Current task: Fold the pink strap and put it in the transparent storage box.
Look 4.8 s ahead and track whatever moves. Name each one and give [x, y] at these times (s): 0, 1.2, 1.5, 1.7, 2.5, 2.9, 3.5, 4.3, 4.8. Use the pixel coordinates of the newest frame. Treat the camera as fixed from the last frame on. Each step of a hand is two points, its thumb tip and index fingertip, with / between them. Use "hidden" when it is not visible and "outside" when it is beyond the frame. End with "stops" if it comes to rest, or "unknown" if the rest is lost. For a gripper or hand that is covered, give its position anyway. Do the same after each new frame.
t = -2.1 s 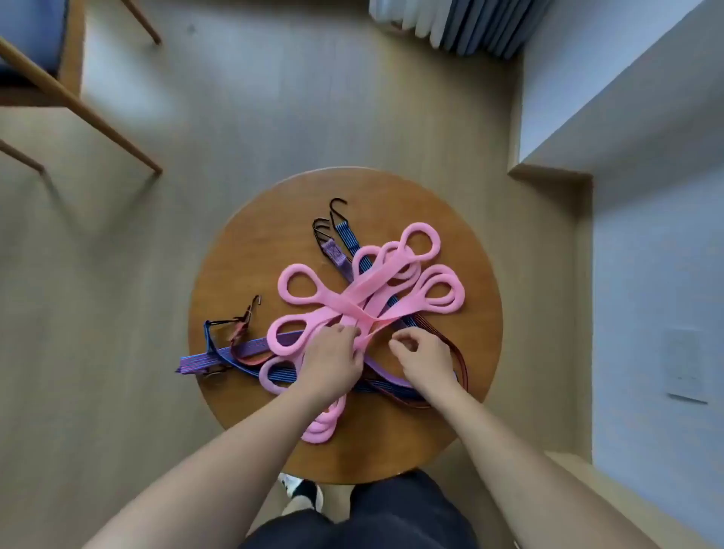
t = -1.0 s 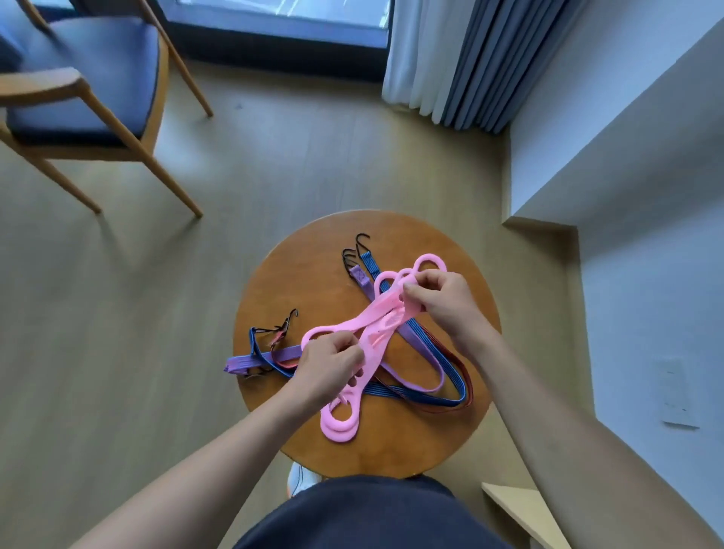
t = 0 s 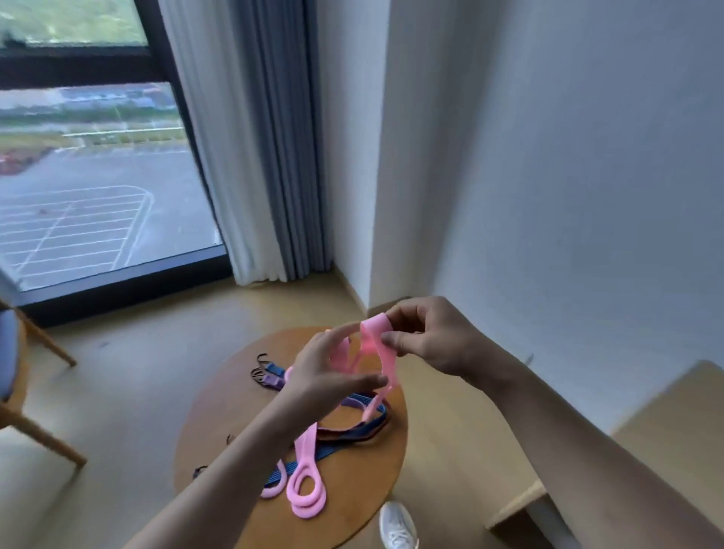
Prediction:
pink figure-eight strap: [381, 351] outside outside outside stops
pink figure-eight strap: [339, 353] outside outside outside outside outside outside outside outside
left hand: [387, 381]/[364, 329] outside outside outside outside outside outside outside outside
right hand: [381, 338]/[376, 328] outside outside outside outside outside outside outside outside

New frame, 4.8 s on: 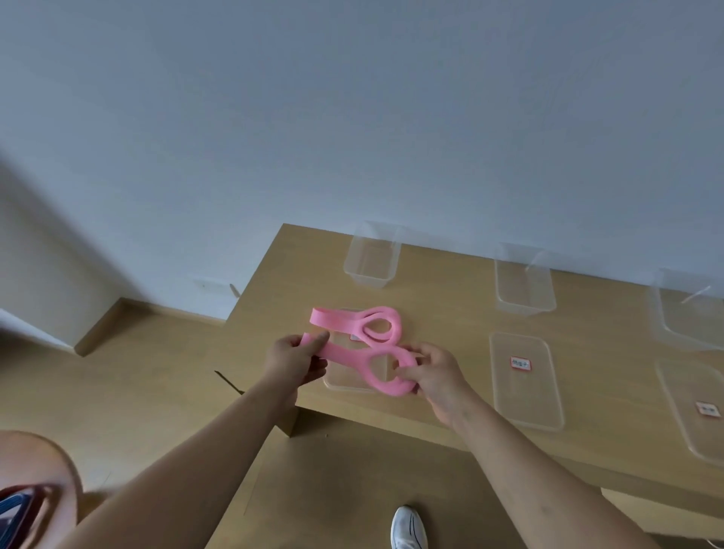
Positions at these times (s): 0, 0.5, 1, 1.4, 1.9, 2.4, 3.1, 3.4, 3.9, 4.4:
pink figure-eight strap: [362, 361] [351, 342] stops
left hand: [326, 334]/[320, 345] [270, 381]/[263, 372] outside outside outside outside outside outside outside outside
right hand: [396, 378]/[394, 350] [350, 371]/[356, 344] [46, 542]/[58, 491] outside outside outside outside outside outside outside

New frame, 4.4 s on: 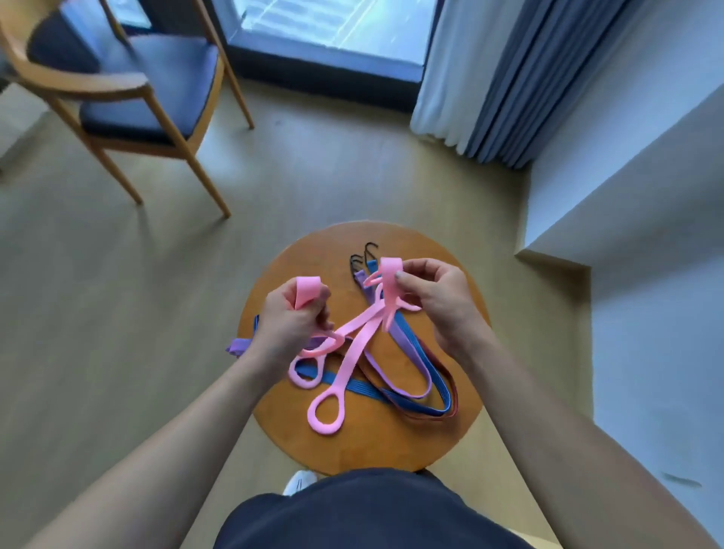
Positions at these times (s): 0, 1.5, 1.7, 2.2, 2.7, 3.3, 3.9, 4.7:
pink figure-eight strap: [309, 303] outside outside outside outside hidden hidden hidden
pink figure-eight strap: [390, 285] outside outside outside outside outside stops
left hand: [323, 295]/[325, 297] outside outside outside unknown
right hand: [395, 280]/[394, 274] outside outside outside outside unknown

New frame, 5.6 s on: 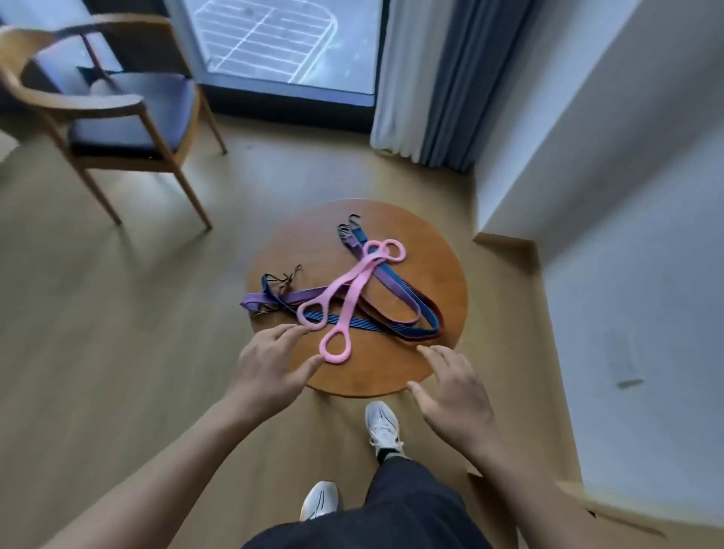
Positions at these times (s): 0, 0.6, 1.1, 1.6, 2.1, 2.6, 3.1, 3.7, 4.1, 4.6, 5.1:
pink figure-eight strap: [354, 294] [353, 299] [343, 297] [316, 295] [297, 293] [283, 273] [380, 299] outside outside outside outside
pink figure-eight strap: [345, 278] [345, 278] [345, 278] [342, 280] [343, 266] [351, 257] [398, 388] outside outside outside outside
left hand: [322, 355]/[308, 327] [317, 330]/[306, 315] [345, 289]/[335, 280] [327, 284]/[325, 291] [307, 274]/[301, 274] [288, 242]/[293, 223] [402, 348]/[416, 310] outside outside unknown
right hand: [409, 382]/[421, 344] [352, 284]/[356, 291] [347, 278]/[354, 283] [355, 281]/[344, 274] [354, 253]/[352, 254] [364, 227]/[357, 216] [426, 340]/[421, 317] outside outside unknown

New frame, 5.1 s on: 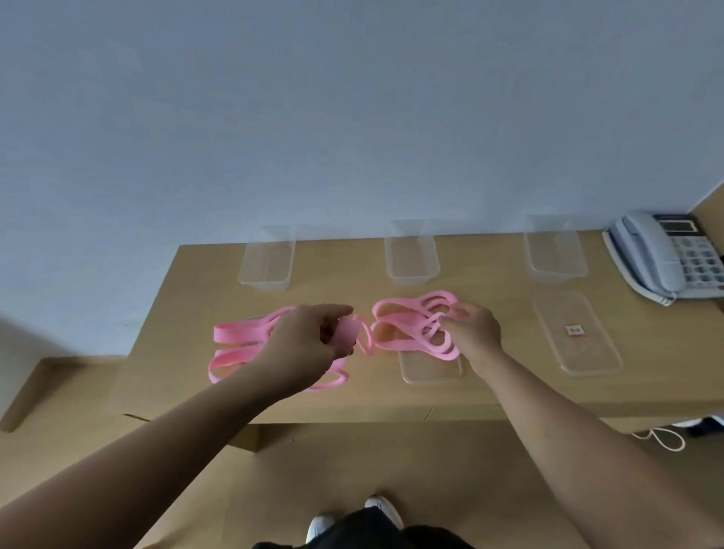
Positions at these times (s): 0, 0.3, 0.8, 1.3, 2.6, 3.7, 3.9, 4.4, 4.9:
pink figure-eight strap: [345, 343] [361, 346] [402, 352] [425, 356] hidden hidden hidden hidden hidden
left hand: [341, 347]/[348, 309] [365, 328]/[369, 308] [358, 334]/[357, 324] [369, 356]/[364, 339] outside outside outside outside unknown
right hand: [444, 319]/[442, 309] [379, 381]/[361, 329] [437, 364]/[440, 343] [456, 347]/[450, 323] outside outside outside unknown

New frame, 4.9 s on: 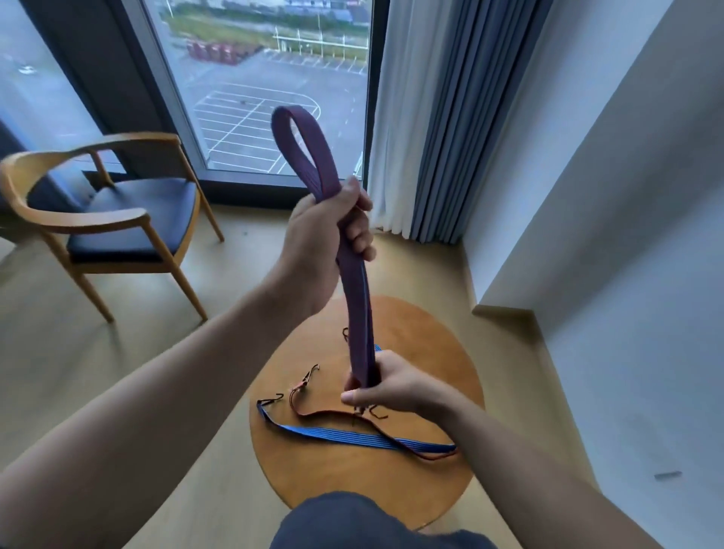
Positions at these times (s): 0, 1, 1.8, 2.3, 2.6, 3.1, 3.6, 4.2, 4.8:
purple bungee cord with hooks: [345, 243] [372, 339] [374, 321] [363, 371] [320, 395] [285, 428] [299, 330] [353, 303] [347, 305]
blue striped bungee cord with hooks: [396, 445] [396, 445] [396, 445] [396, 445] [396, 445] [415, 428] [359, 306] [396, 287] [383, 290]
left hand: [354, 183]/[362, 210] [375, 319]/[399, 330] [393, 273]/[385, 273] [378, 355]/[375, 352] [330, 378]/[324, 380] [309, 404]/[289, 409] [333, 311]/[331, 310] [401, 302]/[392, 288] [391, 276]/[377, 283]
right hand: [343, 397]/[348, 392] [398, 266]/[392, 270] [336, 362]/[341, 333] [341, 404]/[335, 383] [374, 448]/[372, 398] [417, 431]/[418, 435] [363, 297]/[357, 296] [392, 212]/[397, 195] [409, 275]/[408, 264]

